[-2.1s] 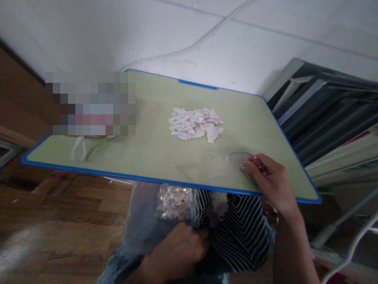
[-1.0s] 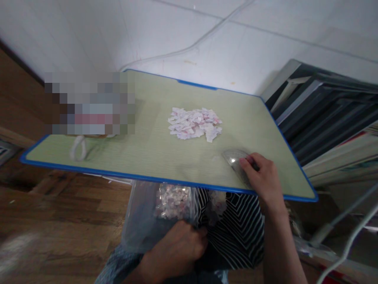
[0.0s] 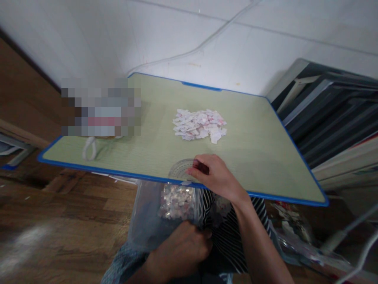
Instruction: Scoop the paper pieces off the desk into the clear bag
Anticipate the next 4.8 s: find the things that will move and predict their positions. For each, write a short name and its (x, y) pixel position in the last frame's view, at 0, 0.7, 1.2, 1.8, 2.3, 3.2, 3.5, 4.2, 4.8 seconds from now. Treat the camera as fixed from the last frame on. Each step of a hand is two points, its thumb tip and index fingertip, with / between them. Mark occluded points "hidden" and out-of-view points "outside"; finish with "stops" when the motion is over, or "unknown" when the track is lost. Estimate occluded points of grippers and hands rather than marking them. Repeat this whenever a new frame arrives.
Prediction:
clear plastic protractor: (184, 170) (182, 172) (209, 170) (237, 159) (233, 140) (234, 135) (234, 133) (239, 143) (238, 151)
white paper scrap: hidden hidden hidden hidden (216, 152) (216, 152) (216, 152) (216, 152) (223, 170)
left hand: (200, 250)/(201, 253) (203, 250)/(202, 254) (204, 250)/(199, 259) (199, 245)/(195, 252) (198, 245)/(196, 251) (198, 247)/(196, 252) (198, 245)/(196, 255) stops
right hand: (186, 168)/(198, 176) (184, 171)/(197, 179) (216, 170)/(225, 185) (241, 158)/(241, 169) (234, 139)/(238, 145) (231, 133)/(239, 142) (230, 131)/(240, 141) (236, 139)/(249, 149) (236, 148)/(247, 155)

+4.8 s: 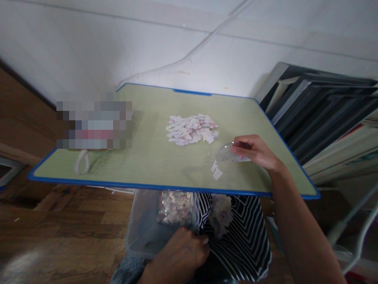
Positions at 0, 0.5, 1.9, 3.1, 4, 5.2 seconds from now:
clear plastic protractor: (230, 153) (235, 168) (228, 142) (174, 176) (231, 127) (236, 126)
white paper scrap: (217, 173) (232, 187) hidden hidden hidden hidden
right hand: (227, 150)/(239, 156) (231, 164)/(242, 167) (229, 140)/(241, 149) (175, 174)/(192, 178) (228, 126)/(234, 127) (234, 122)/(235, 126)

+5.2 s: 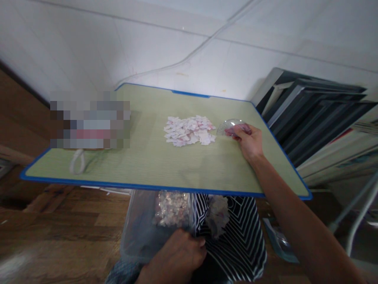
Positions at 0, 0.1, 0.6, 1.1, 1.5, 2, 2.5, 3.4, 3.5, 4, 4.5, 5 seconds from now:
clear plastic protractor: (233, 128) (232, 128) (235, 142) (232, 124) (230, 121) (234, 138) (231, 145) (236, 171) (237, 167) (239, 162) (240, 167) (231, 146)
small white paper scrap: hidden hidden hidden hidden (218, 127) (220, 152) (215, 157) (233, 191) (232, 191) hidden hidden hidden
right hand: (231, 124)/(232, 128) (231, 125)/(231, 128) (233, 137)/(234, 140) (232, 120)/(232, 124) (229, 118)/(230, 122) (234, 136)/(235, 137) (234, 145)/(234, 146) (240, 167)/(237, 168) (241, 165)/(237, 167) (242, 161)/(239, 161) (241, 162)/(238, 163) (230, 146)/(232, 149)

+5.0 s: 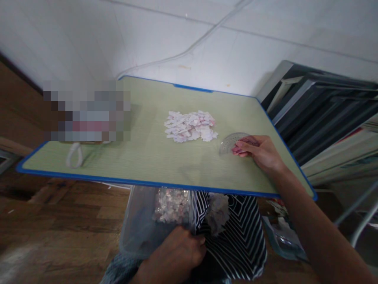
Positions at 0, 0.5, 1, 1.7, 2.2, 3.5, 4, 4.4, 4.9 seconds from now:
clear plastic protractor: (234, 144) (234, 144) (224, 149) (184, 169) (185, 172) (232, 135) (226, 147) (210, 157) (184, 182)
right hand: (234, 143)/(235, 146) (234, 144)/(233, 147) (223, 151)/(224, 153) (185, 173)/(188, 180) (187, 174)/(187, 177) (233, 136)/(232, 140) (226, 150)/(227, 155) (212, 161)/(211, 169) (187, 184)/(184, 189)

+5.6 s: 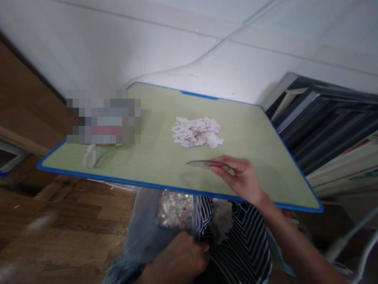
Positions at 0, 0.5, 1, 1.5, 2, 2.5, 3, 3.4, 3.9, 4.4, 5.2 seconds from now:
clear plastic protractor: (206, 165) (236, 133) (239, 135) (237, 138) (232, 144) (231, 145) (231, 146) (230, 147) (221, 156) (233, 164) (197, 167)
right hand: (211, 166)/(206, 165) (238, 133)/(242, 127) (240, 135)/(239, 127) (237, 138)/(236, 130) (233, 142)/(230, 135) (231, 145)/(227, 138) (231, 143)/(228, 136) (231, 146)/(228, 139) (222, 155)/(220, 147) (235, 162)/(242, 159) (199, 169)/(204, 162)

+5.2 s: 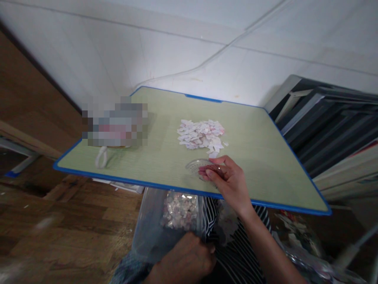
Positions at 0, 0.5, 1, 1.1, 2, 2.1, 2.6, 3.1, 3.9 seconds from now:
clear plastic protractor: (203, 169) (196, 182) (192, 184) (196, 177) (217, 159) (221, 158) (245, 130) (253, 132) (243, 142)
right hand: (205, 171)/(210, 164) (201, 182)/(199, 175) (200, 183)/(202, 186) (204, 178)/(206, 186) (235, 167)/(222, 160) (233, 164)/(224, 159) (249, 130)/(255, 125) (260, 124)/(261, 127) (243, 133)/(244, 140)

